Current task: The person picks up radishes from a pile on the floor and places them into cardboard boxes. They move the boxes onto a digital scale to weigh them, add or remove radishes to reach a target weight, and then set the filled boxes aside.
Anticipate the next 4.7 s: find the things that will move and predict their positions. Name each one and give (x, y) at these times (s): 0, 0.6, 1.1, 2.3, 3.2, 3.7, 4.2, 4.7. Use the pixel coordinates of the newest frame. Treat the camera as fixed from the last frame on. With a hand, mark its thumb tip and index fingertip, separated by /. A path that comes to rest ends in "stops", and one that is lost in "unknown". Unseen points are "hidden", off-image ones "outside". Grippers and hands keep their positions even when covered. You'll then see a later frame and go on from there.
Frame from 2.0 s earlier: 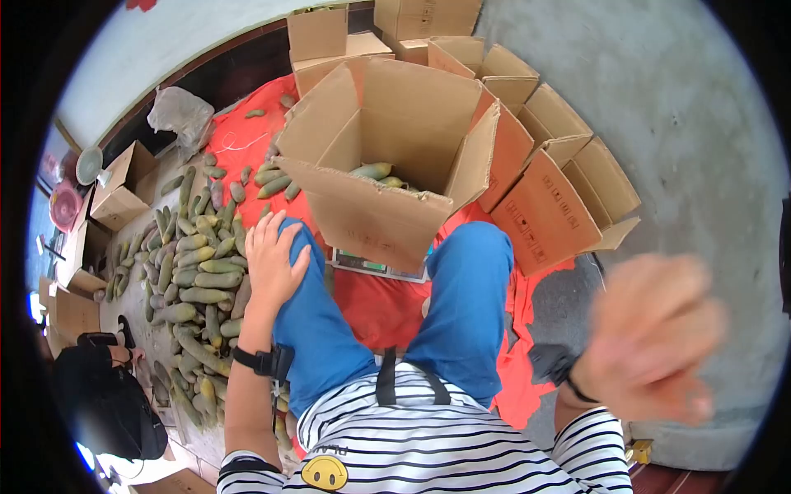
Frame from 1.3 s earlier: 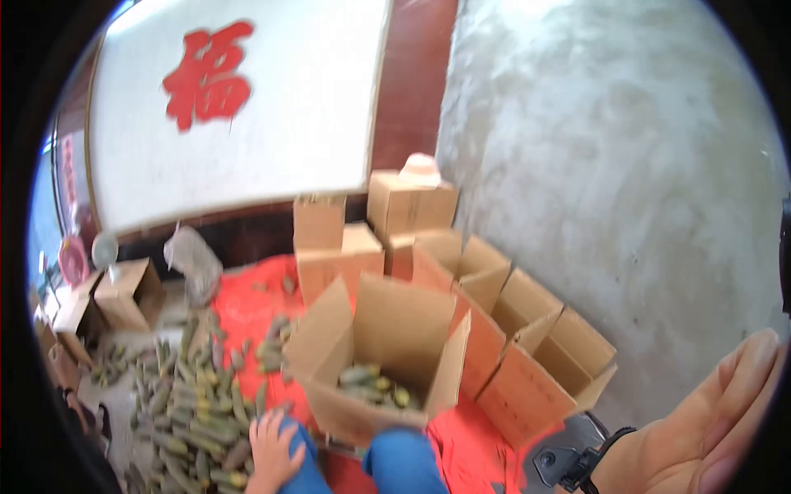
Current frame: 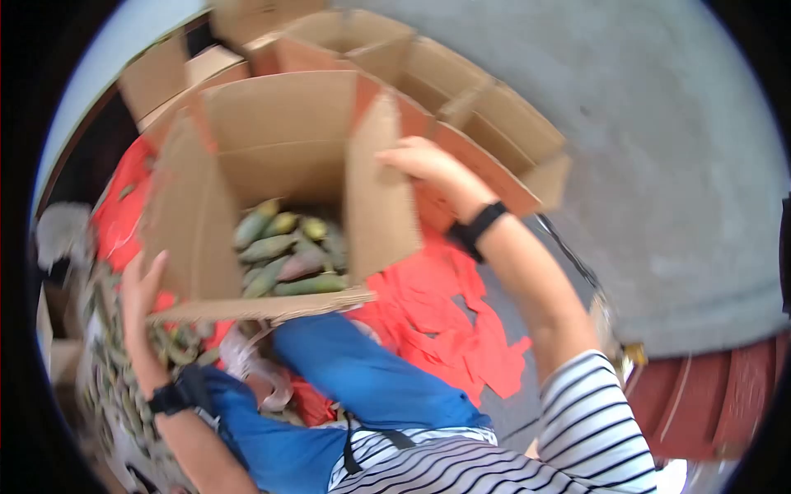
cardboard box filled with radishes: (282, 204) (426, 248) (589, 396) (590, 424) stops
open cardboard box with printed symbols: (501, 151) (501, 151) (501, 151) (491, 193) (493, 279) (498, 276) (400, 187) (261, 210)
left hand: (160, 257)/(157, 246) (275, 273)/(257, 283) (553, 404)/(541, 401) (223, 377)/(204, 372) (434, 327)/(409, 292) (417, 296)/(407, 295) (213, 277)/(200, 251) (134, 293)/(155, 323)
right hand: (380, 156)/(385, 164) (519, 253)/(509, 261) (610, 428)/(604, 438) (532, 240)/(531, 241) (566, 331)/(573, 322) (576, 333)/(570, 329) (576, 239)/(563, 224) (389, 170)/(384, 178)

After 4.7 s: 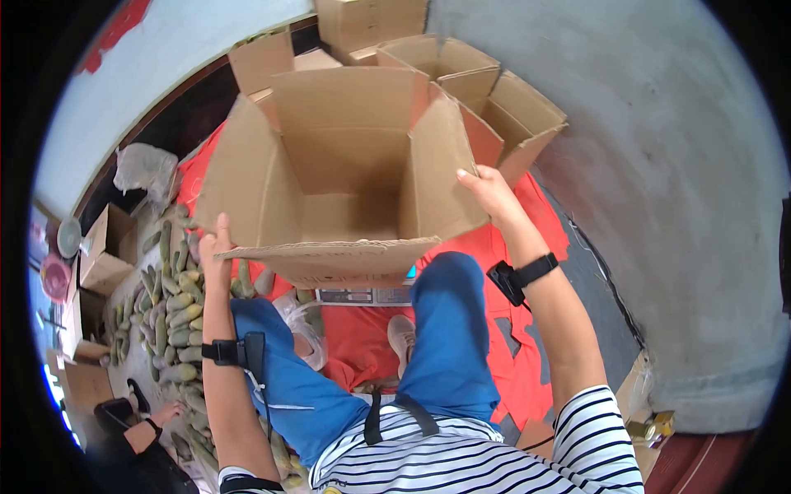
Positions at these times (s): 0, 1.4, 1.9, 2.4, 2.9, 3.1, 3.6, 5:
open cardboard box with printed symbols: (346, 185) (353, 200) stops
left hand: (220, 216)/(228, 247) (256, 305)/(235, 305) (265, 312)/(239, 298) (273, 311)/(246, 297) (360, 389)/(348, 370) (372, 390)/(361, 376) (388, 407)/(376, 388) (378, 408)/(365, 393)
right hand: (455, 172)/(450, 180) (470, 246)/(476, 248) (468, 252)/(481, 250) (456, 245)/(465, 239) (440, 248)/(447, 245) (442, 249)/(447, 245) (448, 248)/(455, 245) (434, 247)/(444, 244)

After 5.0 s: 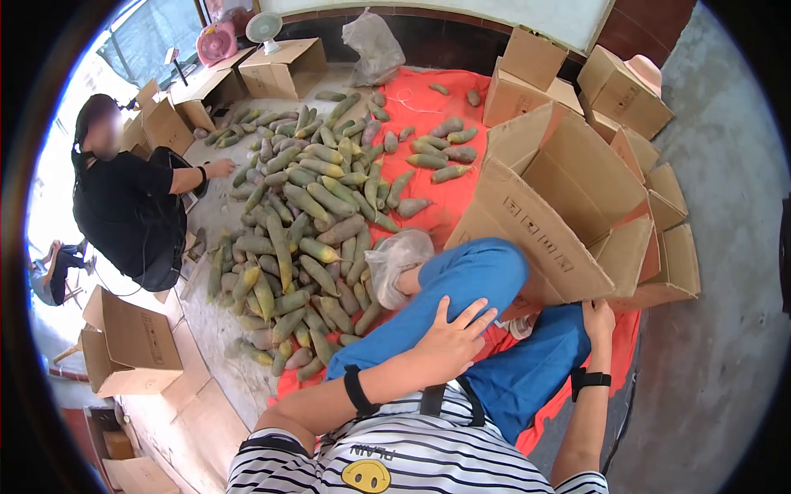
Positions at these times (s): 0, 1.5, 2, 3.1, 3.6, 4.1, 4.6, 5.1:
green radish: hidden (426, 261) (426, 261) (426, 261) (512, 321) (621, 280) hidden hidden
short yellow-green radish: (246, 282) (246, 282) (246, 282) (246, 282) (246, 282) (246, 282) (246, 282) (257, 265)
left hand: (468, 368)/(471, 348) (402, 278)/(410, 260) (494, 132)/(489, 110) (482, 165)/(478, 149) (492, 147)/(488, 150) (495, 151)/(487, 159) (491, 141)/(485, 147) (270, 256)/(262, 241)
right hand: (587, 296)/(589, 300) (594, 305)/(594, 306) (511, 324)/(517, 320) (421, 245)/(426, 239) (516, 281)/(524, 271) (595, 262)/(606, 249) (474, 207)/(471, 192) (349, 204)/(352, 193)

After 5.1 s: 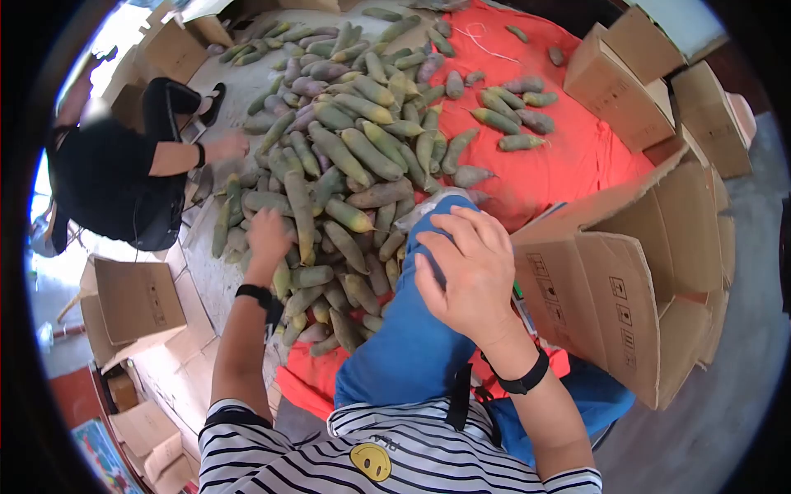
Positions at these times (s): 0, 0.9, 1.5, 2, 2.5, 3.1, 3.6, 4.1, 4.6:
short yellow-green radish: (276, 236) (308, 213) hidden hidden hidden hidden hidden hidden hidden
large green radish: (284, 261) (284, 261) (284, 261) (284, 261) (285, 248) (314, 246) (743, 325) hidden hidden
left hand: (288, 236)/(277, 215) (327, 227)/(308, 205) (663, 338)/(667, 315) (430, 225)/(423, 202) (312, 256)/(306, 269) (320, 253)/(324, 259) (661, 291)/(677, 236) (626, 327)/(662, 301) (368, 219)/(358, 203)
right hand: (427, 257)/(433, 238) (447, 259)/(456, 252) (517, 274)/(519, 265) (529, 251)/(532, 253) (519, 246)/(522, 251) (522, 250)/(528, 250) (533, 251)/(539, 244) (550, 260)/(561, 259) (543, 258)/(542, 260)

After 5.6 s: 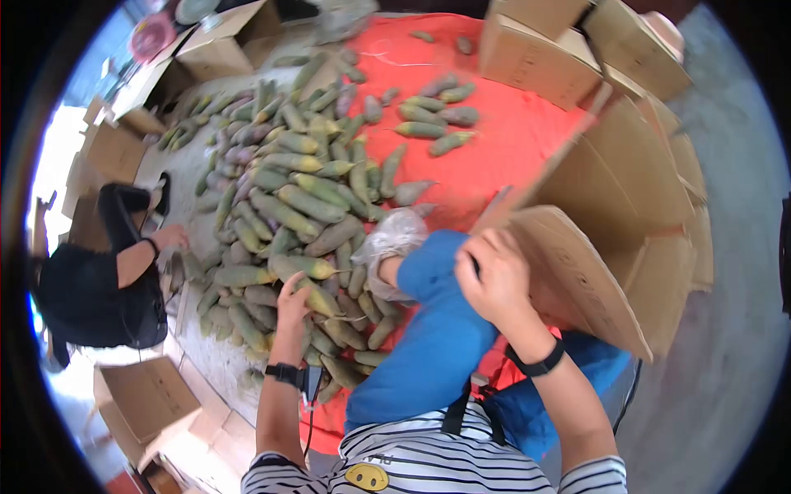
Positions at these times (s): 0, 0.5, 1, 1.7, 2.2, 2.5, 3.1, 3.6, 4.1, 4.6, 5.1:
open cardboard box with printed symbols: (593, 228) (593, 228) (593, 228) (580, 235) (576, 231) (583, 237) (588, 229) stops
long green radish with yellow tip: (307, 289) (546, 167) (577, 245) (577, 245) (577, 245) (577, 245) hidden hidden hidden hidden hidden
left hand: (308, 291)/(304, 273) (574, 265)/(570, 185) (566, 268)/(589, 224) (566, 249)/(572, 218) (557, 259)/(567, 229) (567, 262)/(574, 228) (528, 228)/(519, 218) (489, 323)/(501, 284) (500, 335)/(518, 296) (522, 338)/(532, 303) (331, 241)/(325, 241)
right hand: (464, 256)/(469, 257) (478, 258)/(484, 255) (502, 265)/(509, 240) (548, 325)/(551, 321) (570, 301)/(567, 299) (571, 313)/(565, 311) (607, 355)/(611, 351) (621, 360)/(628, 352) (617, 352)/(625, 343) (585, 353)/(588, 340) (455, 265)/(457, 251)

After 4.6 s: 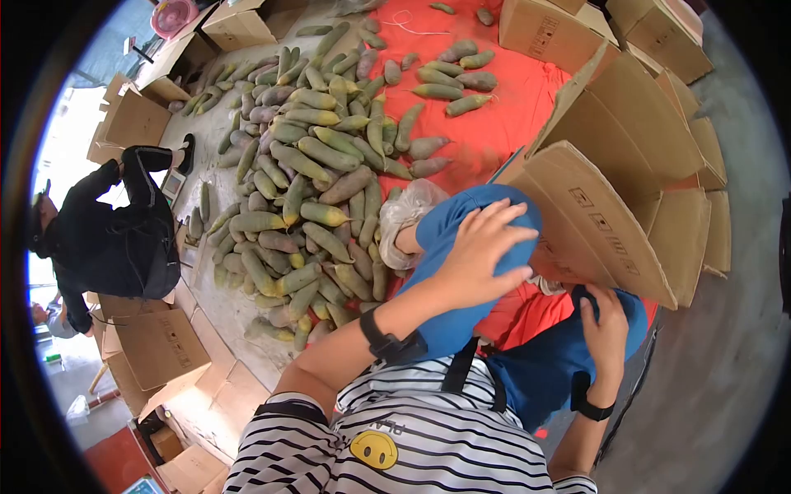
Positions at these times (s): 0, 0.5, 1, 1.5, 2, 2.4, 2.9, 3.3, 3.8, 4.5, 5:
thick gray-green radish: (300, 163) (300, 163) (302, 158) (338, 166) (578, 72) hidden hidden hidden hidden hidden hidden
pair of green radishes: (309, 207) (309, 207) (309, 207) (309, 207) (309, 207) (309, 207) (309, 207) (310, 212) (315, 211) (474, 28) hidden
left hand: (516, 267)/(526, 228) (343, 186)/(338, 188) (320, 165)/(317, 178) (329, 188)/(338, 190) (544, 97)/(539, 84) (369, 238)/(365, 237) (316, 222)/(300, 232) (327, 206)/(317, 225) (326, 219)/(308, 221) (410, 47)/(403, 8) (487, 143)/(479, 117)
right hand: (588, 301)/(592, 288) (448, 183)/(450, 171) (442, 179)/(443, 164) (448, 178)/(454, 172) (466, 196)/(470, 187) (471, 187)/(470, 185) (460, 184)/(456, 177) (450, 182)/(443, 172) (451, 180)/(447, 173) (478, 191)/(482, 188) (483, 192)/(486, 188)

